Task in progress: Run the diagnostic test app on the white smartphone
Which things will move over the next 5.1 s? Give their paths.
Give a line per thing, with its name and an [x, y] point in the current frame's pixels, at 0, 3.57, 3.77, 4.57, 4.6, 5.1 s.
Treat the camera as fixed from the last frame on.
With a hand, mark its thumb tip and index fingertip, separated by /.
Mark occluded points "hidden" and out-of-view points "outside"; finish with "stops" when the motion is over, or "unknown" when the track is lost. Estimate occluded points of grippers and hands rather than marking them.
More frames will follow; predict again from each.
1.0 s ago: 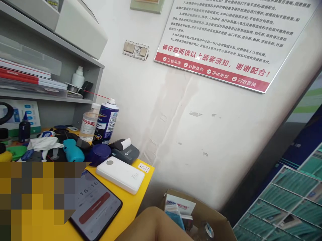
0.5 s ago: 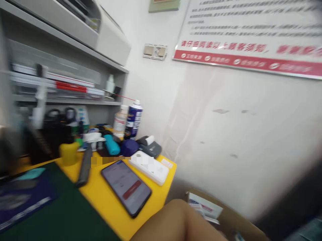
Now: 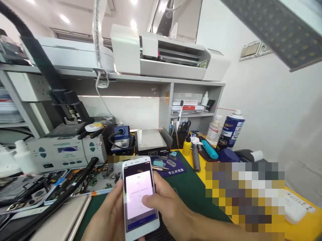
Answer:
right hand: [142, 199]/[136, 182] [148, 170]/[130, 180] [148, 167]/[131, 178] [151, 167]/[134, 175] [151, 167]/[134, 175] [150, 170]/[131, 176]

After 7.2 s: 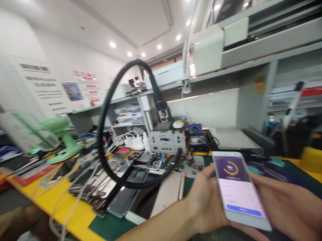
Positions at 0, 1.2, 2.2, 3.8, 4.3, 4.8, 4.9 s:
white smartphone: [237, 187] [240, 193] [242, 195] [248, 189] [250, 194] [246, 184] [248, 183]
left hand: [221, 165]/[263, 184] [227, 173]/[256, 198] [235, 175]/[258, 192] unknown

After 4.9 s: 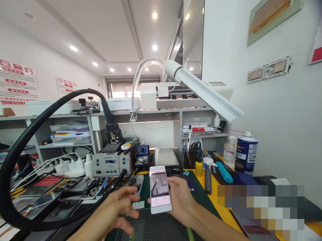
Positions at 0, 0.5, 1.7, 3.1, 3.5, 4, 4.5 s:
white smartphone: [159, 189] [154, 191] [152, 196] stops
left hand: [133, 200]/[136, 187] [145, 199]/[157, 188] [147, 209]/[160, 191] [147, 197]/[159, 194] stops
right hand: [166, 178]/[155, 177] [162, 187]/[151, 181] [157, 210]/[148, 187] [157, 207]/[148, 188] [158, 208]/[149, 190] [156, 204]/[149, 189] [154, 196]/[149, 188]

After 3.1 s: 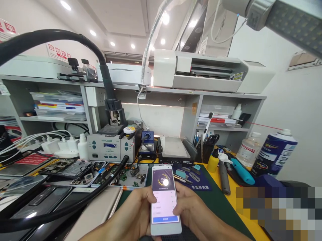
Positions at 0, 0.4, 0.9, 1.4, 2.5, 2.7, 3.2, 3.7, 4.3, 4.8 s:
left hand: [158, 197]/[171, 193] [158, 196]/[171, 196] [157, 194]/[171, 194] [157, 195]/[171, 192] [157, 194]/[168, 190] [157, 193]/[168, 189] [156, 190]/[170, 189] [154, 178]/[173, 178] [148, 192]/[170, 191] [146, 197]/[165, 194]
right hand: [175, 215]/[158, 185] [175, 215]/[159, 186] [173, 209]/[159, 185] [168, 197]/[159, 184] [170, 197]/[159, 186] [169, 196]/[158, 184] [172, 218]/[158, 181] [166, 232]/[162, 177] [167, 237]/[160, 181] [161, 231]/[159, 178]

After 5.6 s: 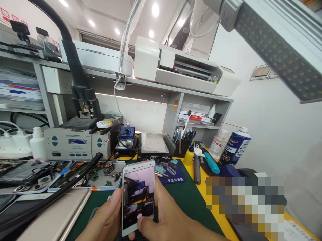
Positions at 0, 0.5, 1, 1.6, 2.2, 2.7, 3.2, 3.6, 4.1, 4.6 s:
left hand: [120, 186]/[144, 183] [121, 185]/[144, 174] [113, 188]/[144, 178] [125, 172]/[150, 172] [123, 169]/[149, 175] [122, 170]/[149, 176] [123, 168]/[149, 176] [125, 172]/[149, 178] [127, 171]/[150, 178] [128, 172]/[150, 178]
right hand: [136, 230]/[131, 179] [132, 229]/[132, 179] [132, 230]/[132, 179] [143, 230]/[130, 174] [149, 203]/[131, 175] [149, 200]/[130, 177] [143, 222]/[127, 183] [143, 217]/[128, 182] [143, 205]/[130, 182] [142, 191]/[130, 180]

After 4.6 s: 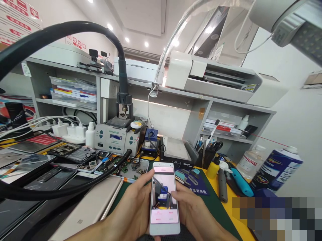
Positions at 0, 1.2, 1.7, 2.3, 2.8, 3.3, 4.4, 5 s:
left hand: [160, 171]/[176, 181] [156, 170]/[177, 181] [155, 169]/[176, 182] [155, 171]/[180, 187] [156, 170]/[179, 187] [156, 171]/[177, 184] [157, 171]/[173, 178] [165, 183]/[173, 189]
right hand: [171, 192]/[158, 179] [172, 227]/[156, 182] [170, 223]/[156, 181] [169, 222]/[156, 182] [171, 219]/[156, 180] [175, 212]/[158, 182] [171, 201]/[157, 182] [169, 185]/[158, 178]

